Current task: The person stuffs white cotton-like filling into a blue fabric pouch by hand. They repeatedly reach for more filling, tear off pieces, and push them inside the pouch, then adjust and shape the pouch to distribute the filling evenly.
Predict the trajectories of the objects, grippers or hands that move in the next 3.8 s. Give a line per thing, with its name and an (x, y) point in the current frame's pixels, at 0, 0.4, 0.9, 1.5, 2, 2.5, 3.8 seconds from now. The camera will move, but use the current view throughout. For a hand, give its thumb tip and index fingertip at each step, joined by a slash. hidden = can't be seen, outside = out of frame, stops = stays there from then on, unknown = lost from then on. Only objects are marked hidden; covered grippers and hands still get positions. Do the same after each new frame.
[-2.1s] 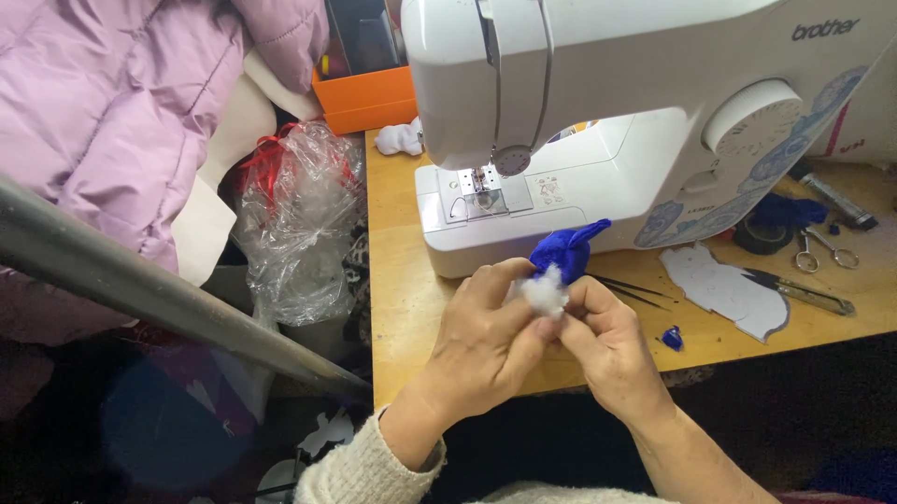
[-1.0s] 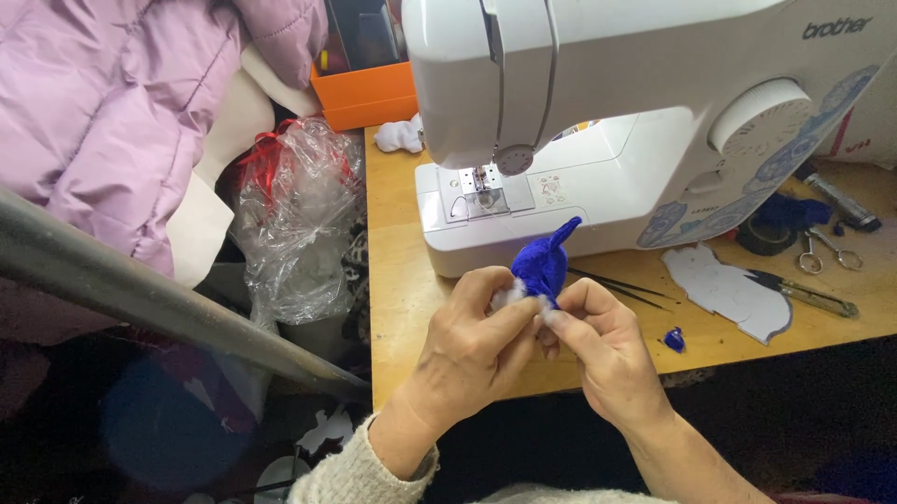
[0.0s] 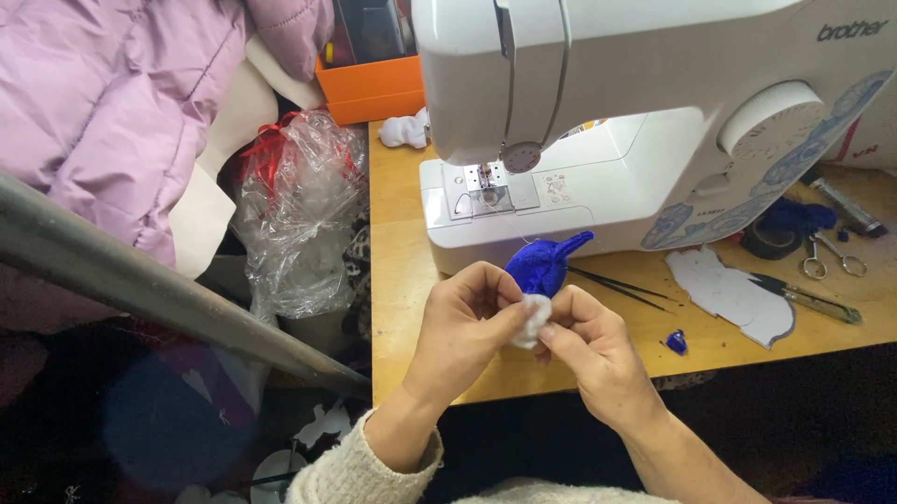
blue fabric pouch: (538, 272) (545, 272) (534, 273) (527, 351) (554, 336) (560, 356) (546, 369)
tuft of white filling: (533, 319) (524, 316) (542, 299) hidden hidden hidden hidden
left hand: (535, 304)/(516, 306) (514, 308)/(511, 285) (528, 304)/(531, 304) (522, 299)/(515, 310) (518, 330)/(523, 305) (538, 346)/(537, 328) (508, 345)/(505, 336)
right hand: (541, 324)/(543, 337) (547, 317)/(552, 325) (550, 317)/(552, 326) (528, 323)/(534, 296) (557, 353)/(528, 292) (557, 350)/(528, 317) (487, 270)/(465, 235)

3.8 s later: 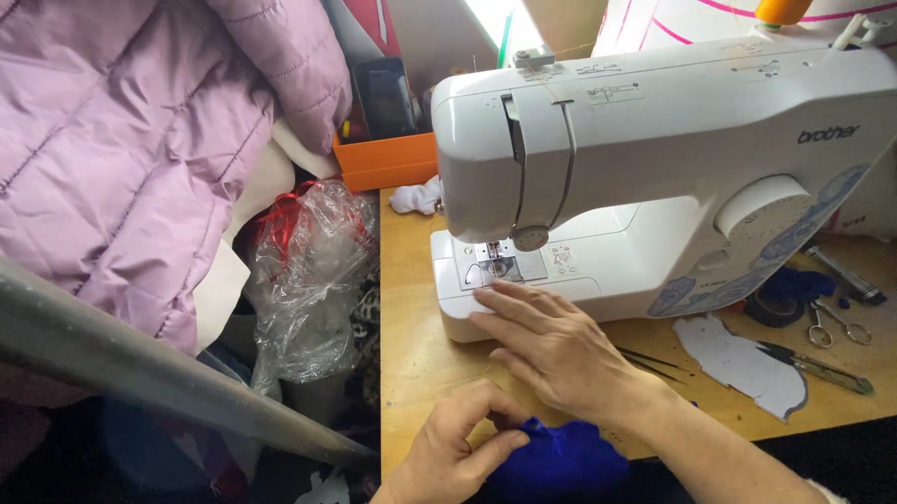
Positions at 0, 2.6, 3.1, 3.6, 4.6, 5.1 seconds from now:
blue fabric pouch: (563, 459) hidden hidden (520, 415) (526, 423) (522, 425)
right hand: (501, 352)/(479, 317) (507, 256)/(511, 253) (498, 280)/(504, 285) (551, 264)/(573, 272) (513, 441)/(524, 407) (523, 439)/(531, 421)

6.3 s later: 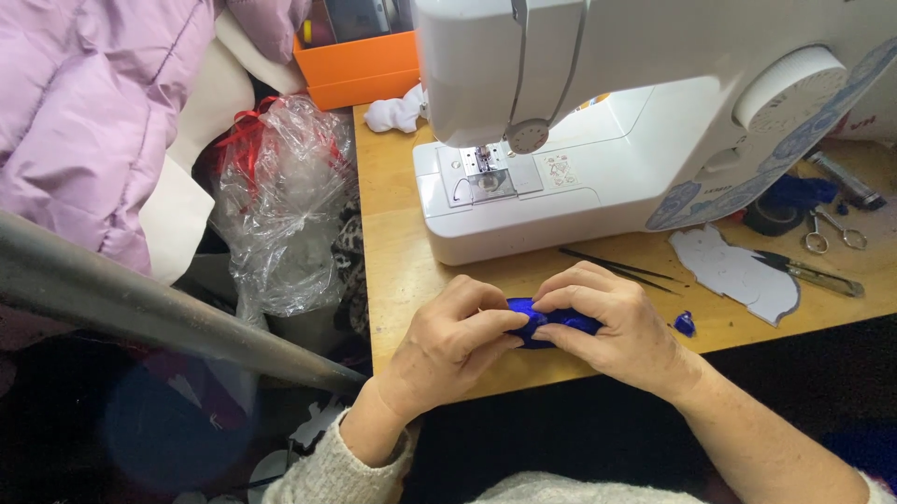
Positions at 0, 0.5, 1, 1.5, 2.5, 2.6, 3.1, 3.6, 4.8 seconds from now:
blue fabric pouch: (544, 321) (531, 322) (531, 314) (529, 314) (533, 288) (528, 285) (526, 274) (535, 304) (554, 336)
left hand: (519, 333)/(521, 312) (515, 312)/(518, 324) (512, 306)/(507, 314) (504, 314)/(501, 318) (512, 293)/(510, 298) (509, 292)/(506, 301) (495, 289)/(494, 298) (513, 298)/(500, 302) (508, 277)/(510, 288)
right hand: (533, 334)/(535, 314) (537, 315)/(525, 314) (541, 302)/(528, 309) (535, 318)/(533, 318) (545, 301)/(531, 304) (540, 303)/(529, 306) (531, 295)/(533, 293) (543, 293)/(549, 299) (562, 289)/(548, 274)

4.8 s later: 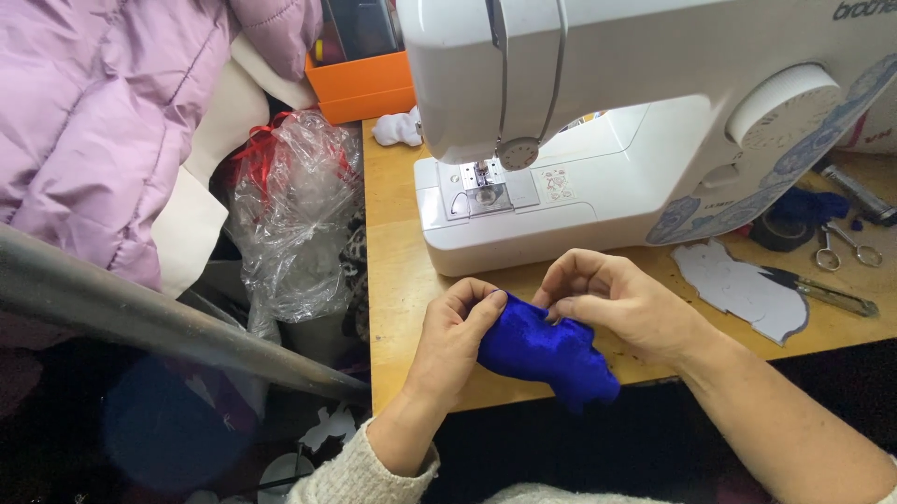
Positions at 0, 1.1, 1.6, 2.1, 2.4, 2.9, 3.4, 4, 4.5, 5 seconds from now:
blue fabric pouch: (547, 351) (544, 363) (529, 358) (518, 355) (517, 321) (534, 309) (538, 308) (536, 324) stops
left hand: (503, 292)/(506, 302) (503, 327)/(501, 300) (494, 328)/(495, 312) (484, 342)/(499, 328) (489, 335)/(500, 325) (530, 323)/(526, 317) (523, 319)/(534, 313) (512, 315)/(514, 303) (515, 317)/(521, 316) (513, 313)/(521, 296)
right hand: (556, 305)/(542, 290) (542, 339)/(538, 319) (542, 333)/(536, 332) (537, 332)/(542, 330) (523, 335)/(531, 314) (536, 325)/(540, 308) (532, 322)/(536, 310) (538, 323)/(540, 314) (538, 324)/(536, 316) (535, 321)/(530, 313)

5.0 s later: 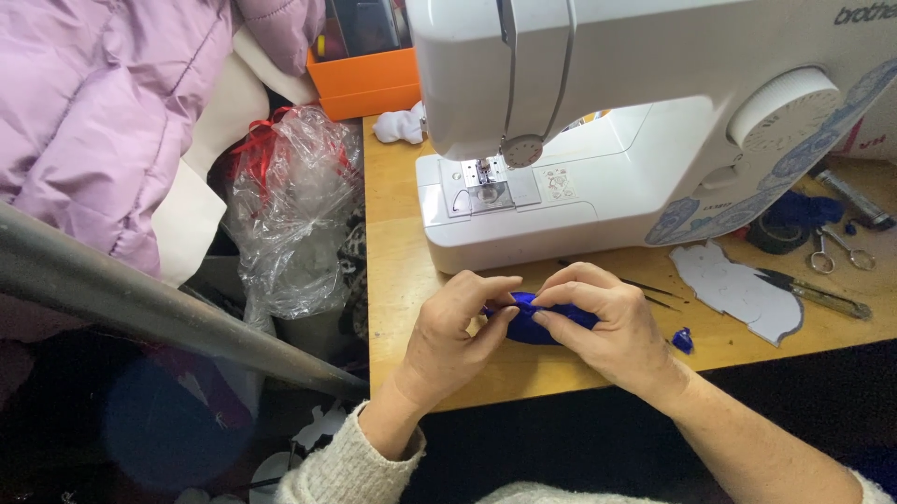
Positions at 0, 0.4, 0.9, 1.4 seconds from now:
blue fabric pouch: (534, 321) (535, 324) (527, 323) (499, 280)
left hand: (514, 308)/(522, 290) (517, 301)/(518, 296) (509, 273)/(507, 277) (496, 212)/(492, 217)
right hand: (535, 316)/(530, 307) (542, 308)/(538, 304) (533, 288)/(539, 276) (530, 258)/(513, 242)

